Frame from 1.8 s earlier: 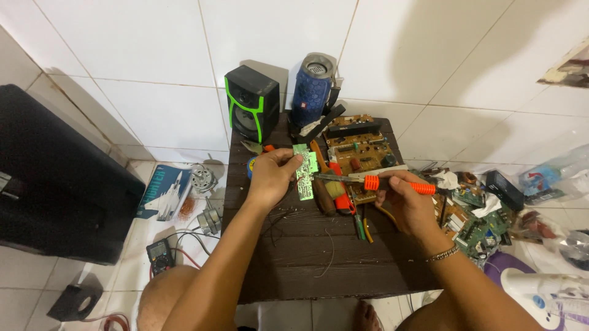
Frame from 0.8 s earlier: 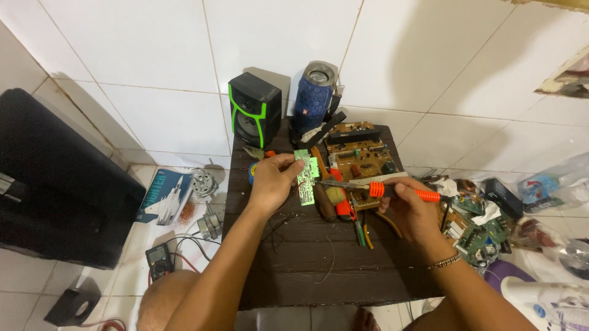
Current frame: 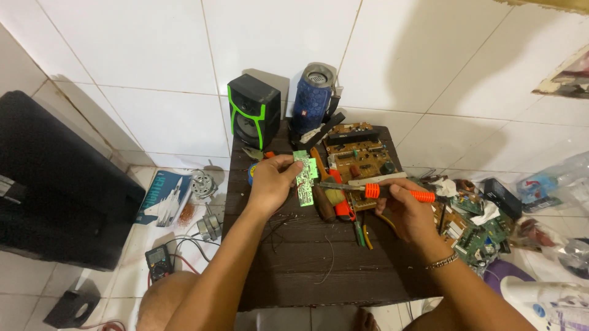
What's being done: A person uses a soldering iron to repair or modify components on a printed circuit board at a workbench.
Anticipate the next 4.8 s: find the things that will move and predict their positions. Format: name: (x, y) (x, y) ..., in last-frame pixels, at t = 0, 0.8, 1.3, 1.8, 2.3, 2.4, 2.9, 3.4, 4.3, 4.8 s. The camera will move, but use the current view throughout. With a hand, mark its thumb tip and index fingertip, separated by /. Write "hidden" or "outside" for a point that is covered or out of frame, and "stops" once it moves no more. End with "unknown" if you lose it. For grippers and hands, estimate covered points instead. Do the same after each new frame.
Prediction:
small green circuit board: (305, 177) (304, 180) (305, 179) (305, 179) (305, 180) (305, 179) (305, 178) (312, 198) (315, 227) (315, 227)
orange soldering iron: (380, 191) (382, 192) (380, 192) (378, 192) (379, 192) (380, 191) (391, 188) (495, 172) (473, 170) (471, 172)
left hand: (303, 161)/(297, 161) (300, 162)/(297, 162) (299, 162)/(296, 161) (300, 162)/(297, 162) (300, 161)/(296, 162) (300, 161)/(296, 162) (299, 162)/(297, 162) (296, 174)/(297, 188) (273, 190)/(264, 187) (254, 217)/(258, 213)
right hand: (390, 187)/(379, 184) (393, 188)/(380, 185) (390, 187)/(379, 184) (388, 188)/(376, 185) (390, 188)/(378, 185) (391, 187)/(379, 185) (401, 184)/(390, 180) (511, 171)/(502, 175) (489, 170)/(481, 172) (487, 169)/(479, 173)

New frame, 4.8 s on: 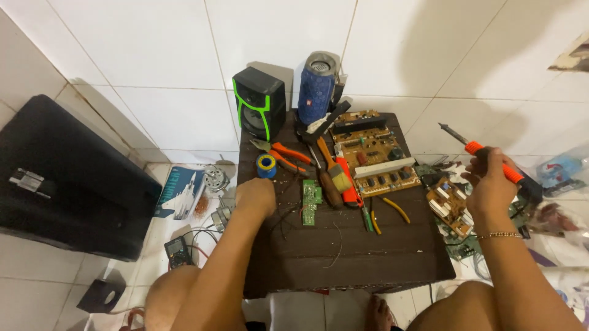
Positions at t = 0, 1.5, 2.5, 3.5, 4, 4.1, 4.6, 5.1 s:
orange soldering iron: (480, 153) (453, 151) (466, 147) (376, 161) (360, 160) (360, 160) (385, 160) (363, 150)
blue and yellow solder spool: (266, 165) hidden (272, 157) (337, 194) (340, 201) (339, 200) (349, 179) (347, 182)
thin red wire: hidden (290, 153) (270, 183) (282, 174) (288, 173) (286, 171) (278, 177) (277, 179)
left hand: (263, 205)/(267, 201) (286, 151)/(296, 154) (267, 152)/(272, 152) (338, 191)/(339, 190) (343, 194)/(346, 194) (342, 193)/(346, 192) (328, 178)/(330, 177) (329, 176)/(328, 174)
right hand: (496, 150)/(488, 154) (465, 150)/(455, 148) (477, 148)/(470, 142) (368, 175)/(363, 159) (348, 186)/(350, 157) (346, 188)/(348, 157) (358, 177)/(372, 152) (346, 175)/(349, 148)

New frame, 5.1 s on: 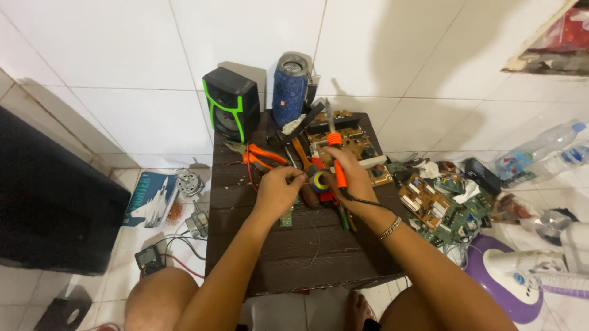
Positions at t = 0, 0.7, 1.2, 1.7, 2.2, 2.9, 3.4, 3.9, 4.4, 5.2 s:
orange soldering iron: (336, 149) (352, 143) (337, 150) (393, 168) (354, 178) (328, 177) (371, 167) (375, 188) stops
left hand: (303, 176)/(303, 174) (297, 182)/(298, 179) (304, 192)/(301, 189) (302, 202)/(303, 199) (310, 199)/(311, 195) (311, 195)/(313, 192) (302, 204)/(302, 200) (302, 200)/(302, 198) stops
right hand: (320, 174)/(322, 147) (337, 163)/(340, 138) (318, 172)/(324, 146) (412, 168)/(396, 162) (342, 195)/(342, 181) (319, 192)/(319, 180) (381, 172)/(368, 166) (381, 181)/(378, 184) stops

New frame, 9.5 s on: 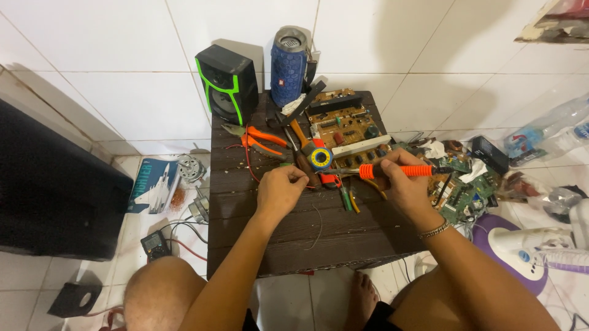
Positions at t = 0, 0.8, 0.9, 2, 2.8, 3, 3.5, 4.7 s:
orange soldering iron: (376, 171) (378, 170) (378, 170) (456, 216) (413, 228) stops
thin red wire: (252, 173) (252, 173) (252, 173) (274, 160) (272, 157) (264, 147) (251, 160) (254, 161)
yellow-handled wire cutters: (359, 187) (359, 187) (359, 187) (359, 187) (359, 187) (359, 187) (358, 187) (359, 153)
left hand: (304, 179)/(305, 178) (304, 178)/(305, 177) (305, 178)/(305, 176) (275, 165)/(270, 162) (272, 159)/(270, 155) (286, 166)/(283, 159) (302, 167)/(301, 164) (310, 160)/(311, 157)
right hand: (381, 161)/(379, 169) (385, 160)/(381, 165) (385, 161)/(382, 165) (462, 213)/(459, 219) (418, 227)/(403, 235) (447, 199)/(444, 204) (368, 185)/(374, 180) (356, 159)/(355, 167)

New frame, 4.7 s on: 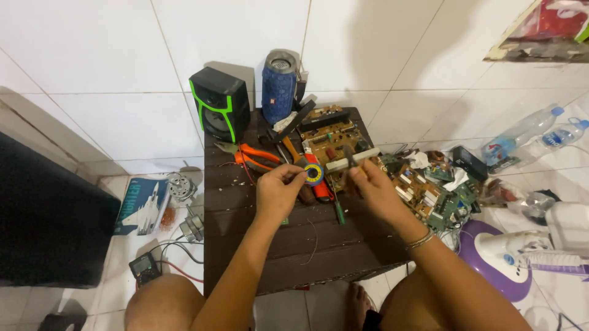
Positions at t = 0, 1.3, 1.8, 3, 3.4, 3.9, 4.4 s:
orange soldering iron: (405, 237) (405, 237) (405, 237) (405, 237) (405, 237) (403, 235) (432, 237)
thin red wire: (249, 178) (250, 179) (248, 179) (257, 184) (255, 175) (258, 169) (251, 182)
yellow-handled wire cutters: (352, 167) (327, 181) (365, 200) hidden (358, 210) stops
left hand: (304, 175)/(305, 172) (304, 177)/(305, 175) (296, 174)/(296, 175) (311, 186)/(307, 188) (281, 181)/(281, 183) (272, 188)/(270, 189) (283, 183)/(284, 186)
right hand: (349, 173)/(348, 181) (327, 187)/(338, 197) (361, 208)/(369, 205) (328, 190)/(333, 194) (467, 209)/(457, 212) (427, 240)/(413, 245) (444, 240)/(441, 245)

